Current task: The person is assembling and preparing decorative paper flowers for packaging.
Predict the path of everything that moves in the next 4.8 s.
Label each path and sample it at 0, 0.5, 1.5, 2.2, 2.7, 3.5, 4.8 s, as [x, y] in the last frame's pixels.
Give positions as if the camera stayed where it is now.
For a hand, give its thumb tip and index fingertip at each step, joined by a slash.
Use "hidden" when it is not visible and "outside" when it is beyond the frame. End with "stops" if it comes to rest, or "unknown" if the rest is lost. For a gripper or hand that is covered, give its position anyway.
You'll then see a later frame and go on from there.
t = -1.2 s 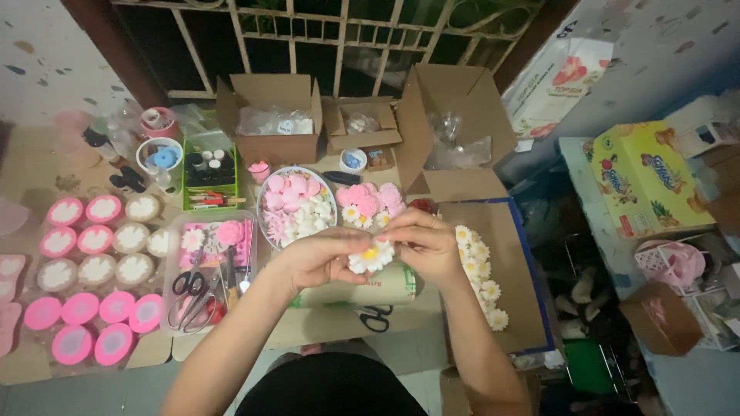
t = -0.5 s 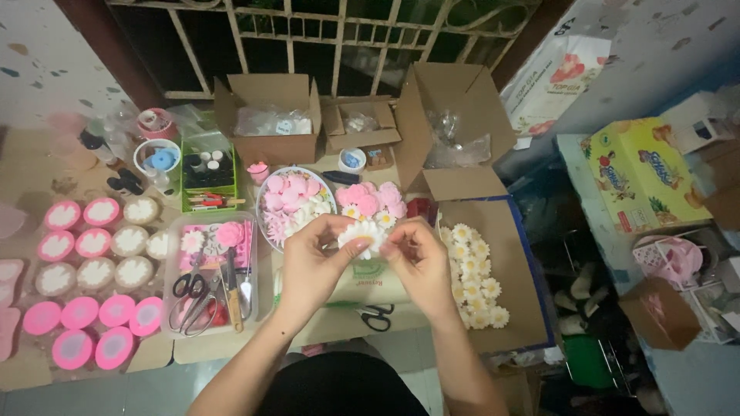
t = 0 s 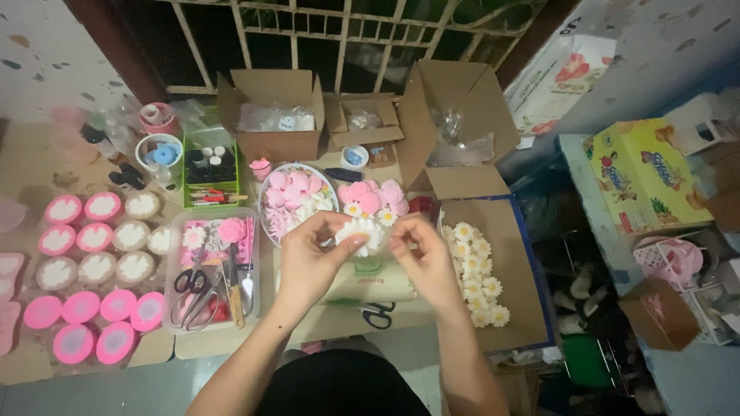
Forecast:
white daisy with yellow center: [361, 237] [363, 237] [362, 233] [356, 228] [362, 243] [371, 250] [382, 233]
left hand: [362, 239]/[353, 226] [363, 239]/[351, 226] [367, 236]/[355, 225] [355, 231]/[347, 219] [358, 246]/[358, 228] [374, 254]/[375, 242] [389, 243]/[366, 186]
right hand: [390, 241]/[394, 240] [387, 237]/[390, 240] [386, 236]/[390, 225] [415, 220]/[411, 209] [401, 224]/[406, 225] [379, 240]/[371, 240] [393, 239]/[397, 217]

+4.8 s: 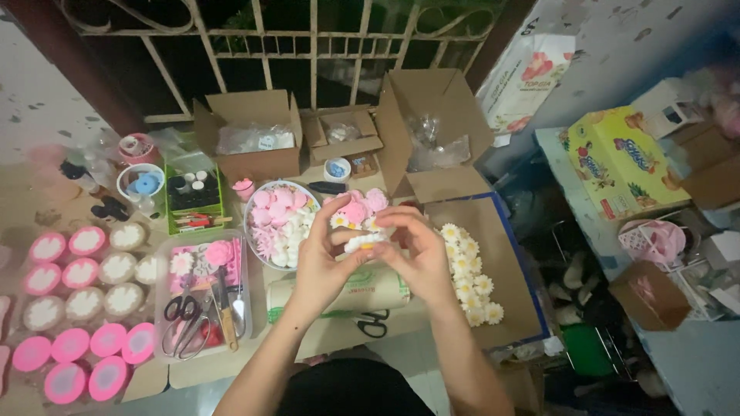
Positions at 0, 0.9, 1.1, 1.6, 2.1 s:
white daisy with yellow center: [365, 243] [367, 251] [375, 254] [413, 259] [488, 261]
left hand: [373, 252]/[347, 199] [367, 262]/[360, 221] [373, 266]/[376, 221] [422, 264]/[428, 253] [465, 260]/[457, 259]
right hand: [375, 248]/[378, 226] [377, 239]/[366, 232] [385, 246]/[371, 237] [413, 272]/[402, 270] [497, 265]/[492, 256]

